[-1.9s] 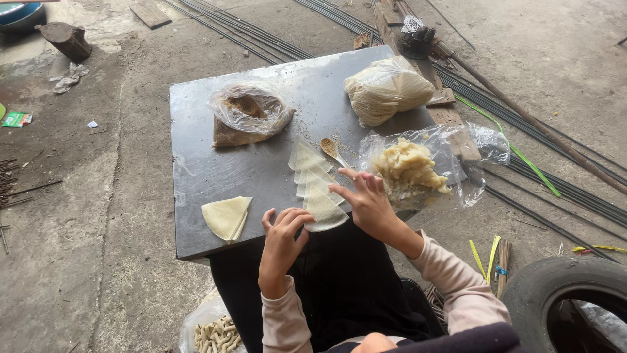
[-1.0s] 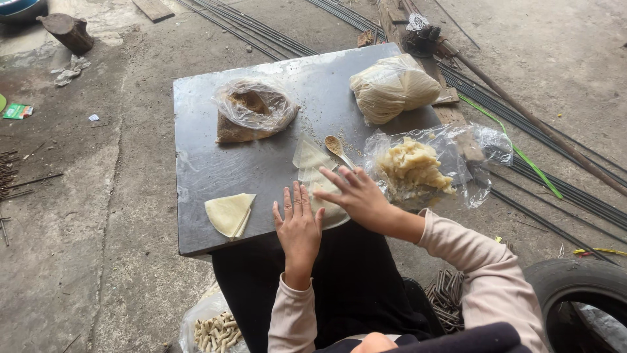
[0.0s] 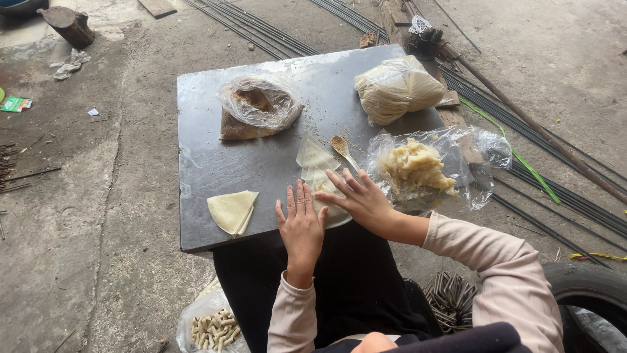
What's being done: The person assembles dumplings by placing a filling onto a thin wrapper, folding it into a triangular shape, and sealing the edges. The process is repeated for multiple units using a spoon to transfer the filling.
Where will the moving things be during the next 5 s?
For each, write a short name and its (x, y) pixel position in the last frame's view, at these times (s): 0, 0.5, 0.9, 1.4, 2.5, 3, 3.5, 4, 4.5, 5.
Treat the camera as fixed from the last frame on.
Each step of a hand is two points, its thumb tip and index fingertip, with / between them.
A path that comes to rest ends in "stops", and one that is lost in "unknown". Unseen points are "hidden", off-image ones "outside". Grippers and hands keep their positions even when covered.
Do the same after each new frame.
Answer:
left hand: (326, 207)/(305, 186) (325, 206)/(305, 186) (324, 203)/(306, 188) (317, 183)/(307, 167) (312, 179)/(302, 165) (376, 198)/(382, 185) (378, 200)/(384, 185) (338, 186)/(335, 174) (309, 181)/(300, 164) (309, 181)/(300, 163)
right hand: (343, 202)/(314, 192) (343, 190)/(313, 173) (346, 173)/(312, 165) (346, 163)/(313, 151) (411, 193)/(397, 183) (415, 200)/(397, 186) (421, 198)/(405, 192) (369, 162)/(344, 158) (338, 154)/(312, 142) (335, 162)/(306, 149)

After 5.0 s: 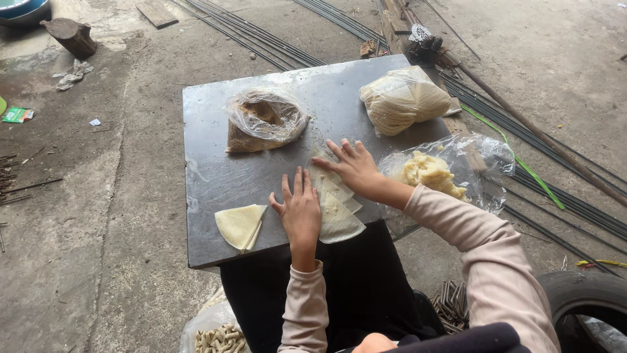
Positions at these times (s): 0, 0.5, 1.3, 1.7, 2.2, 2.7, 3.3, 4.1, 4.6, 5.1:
white plastic spoon: hidden hidden (320, 109) (271, 118) (277, 122) (328, 180) (354, 226) (354, 223) (356, 220) (361, 210)
left hand: (314, 191)/(304, 172) (315, 191)/(306, 175) (330, 245)/(326, 228) (341, 248)/(334, 242) (337, 249)/(332, 248) (331, 247)/(326, 245) (331, 248)/(329, 244) (329, 249)/(326, 245) (330, 247)/(330, 243) (333, 247)/(332, 243)
right hand: (340, 170)/(311, 158) (345, 137)/(328, 123) (334, 106)/(336, 110) (281, 120)/(282, 122) (285, 110)/(288, 115) (341, 169)/(341, 172) (368, 222)/(365, 218) (367, 222)/(365, 218) (370, 220)/(368, 216) (378, 207)/(378, 206)

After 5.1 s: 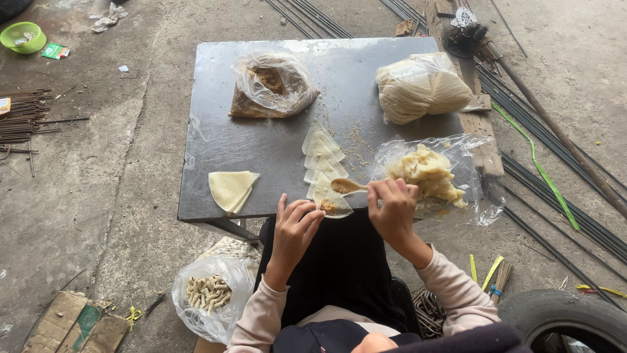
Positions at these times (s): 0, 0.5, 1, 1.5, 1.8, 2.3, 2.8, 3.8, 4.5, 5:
white plastic spoon: (355, 187) (372, 174) stops
thin triangular dumpling wrapper: (331, 205) (331, 205) (329, 204) (326, 201) (325, 201) (324, 200) (324, 200) (323, 195) (321, 192) (320, 190)
left hand: (322, 217)/(321, 214) (322, 218)/(319, 203) (325, 222)/(326, 213) (325, 221)/(326, 211) (321, 215)/(321, 209) (324, 208)/(321, 202) (321, 208)/(321, 204) (320, 199)/(318, 192) (318, 194)/(316, 185) (318, 190)/(315, 184)
right hand: (371, 187)/(372, 187) (381, 172)/(391, 162) (344, 225)/(345, 205) (332, 225)/(331, 208) (329, 215)/(328, 207) (328, 200)/(331, 198) (330, 203)/(328, 200) (328, 197)/(325, 191) (330, 192)/(324, 184) (324, 190)/(324, 183)

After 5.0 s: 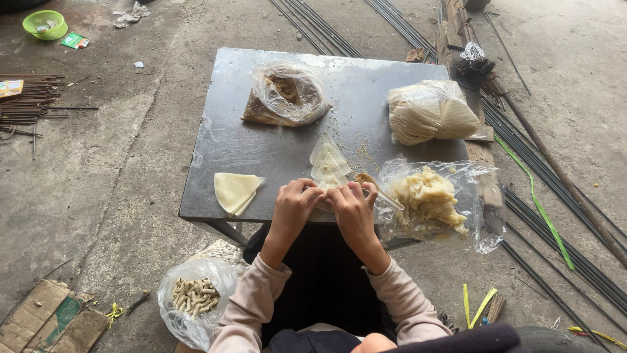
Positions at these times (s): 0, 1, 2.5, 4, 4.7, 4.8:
thin triangular dumpling wrapper: (324, 197) (323, 189) (325, 181) (221, 248) hidden hidden
left hand: (322, 197)/(320, 191) (324, 207)/(316, 205) (327, 216)/(315, 212) (223, 252)/(216, 244) (293, 248)/(293, 241) (314, 234)/(316, 223)
right hand: (329, 198)/(329, 191) (325, 203)/(330, 182) (332, 184)/(337, 178) (318, 218)/(313, 207) (381, 197)/(390, 195) (383, 198)/(391, 196)

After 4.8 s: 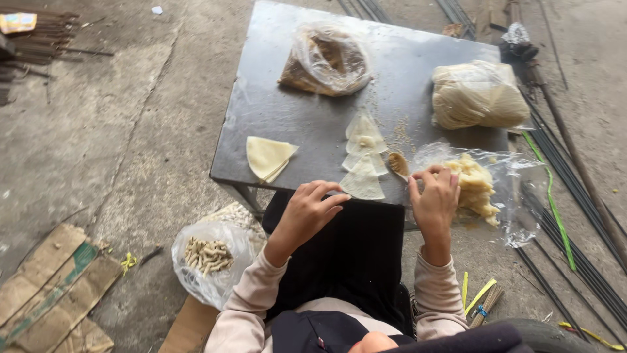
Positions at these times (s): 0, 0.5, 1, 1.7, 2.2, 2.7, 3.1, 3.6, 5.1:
white plastic spoon: (403, 172) (391, 179) (375, 186) (342, 55) (353, 60) (388, 165) (393, 181) (441, 177) (441, 177)
left hand: (340, 210)/(345, 198) (352, 195)/(352, 188) (348, 193)/(348, 186) (345, 193)/(346, 183) (345, 193)/(343, 181) (344, 193)/(343, 183) (344, 192)/(343, 180) (342, 186)/(342, 179) (360, 184)/(360, 175)
right hand: (410, 179)/(417, 178) (400, 180)/(402, 177) (385, 202)/(380, 187) (347, 64)/(342, 63) (359, 59)/(352, 63) (391, 164)/(385, 163) (388, 193)/(384, 183) (392, 193)/(397, 189) (363, 175)/(363, 173)

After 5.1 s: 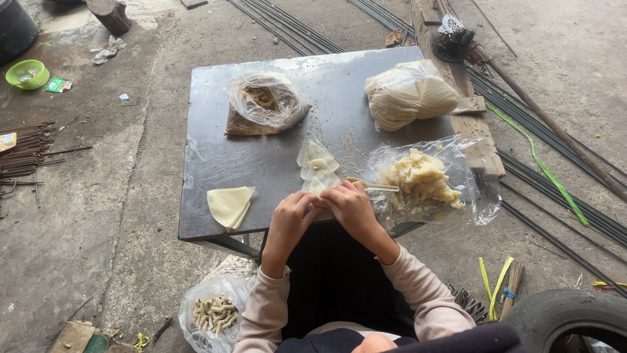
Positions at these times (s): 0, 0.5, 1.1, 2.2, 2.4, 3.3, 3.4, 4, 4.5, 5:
white plastic spoon: (370, 186) (370, 186) (370, 186) (370, 186) (370, 186) (370, 186) (370, 186) (370, 186) (357, 167) (280, 94)
thin triangular dumpling wrapper: (319, 200) (317, 197) (318, 192) (316, 186) (315, 185) (325, 161) (320, 176) (198, 328) hidden hidden
left hand: (320, 209)/(317, 200) (314, 198)/(313, 194) (315, 195)/(312, 191) (312, 197)/(310, 184) (312, 198)/(310, 192) (316, 199)/(308, 191) (313, 203)/(297, 182) (211, 318)/(195, 313) (284, 247)/(283, 242) (318, 202)/(319, 193)
right hand: (323, 199)/(323, 197) (321, 200)/(319, 192) (320, 195)/(319, 188) (326, 187)/(318, 180) (328, 188)/(321, 179) (332, 167)/(334, 159) (325, 180)/(327, 173) (372, 190)/(377, 187) (360, 164)/(361, 163) (287, 92)/(287, 96)

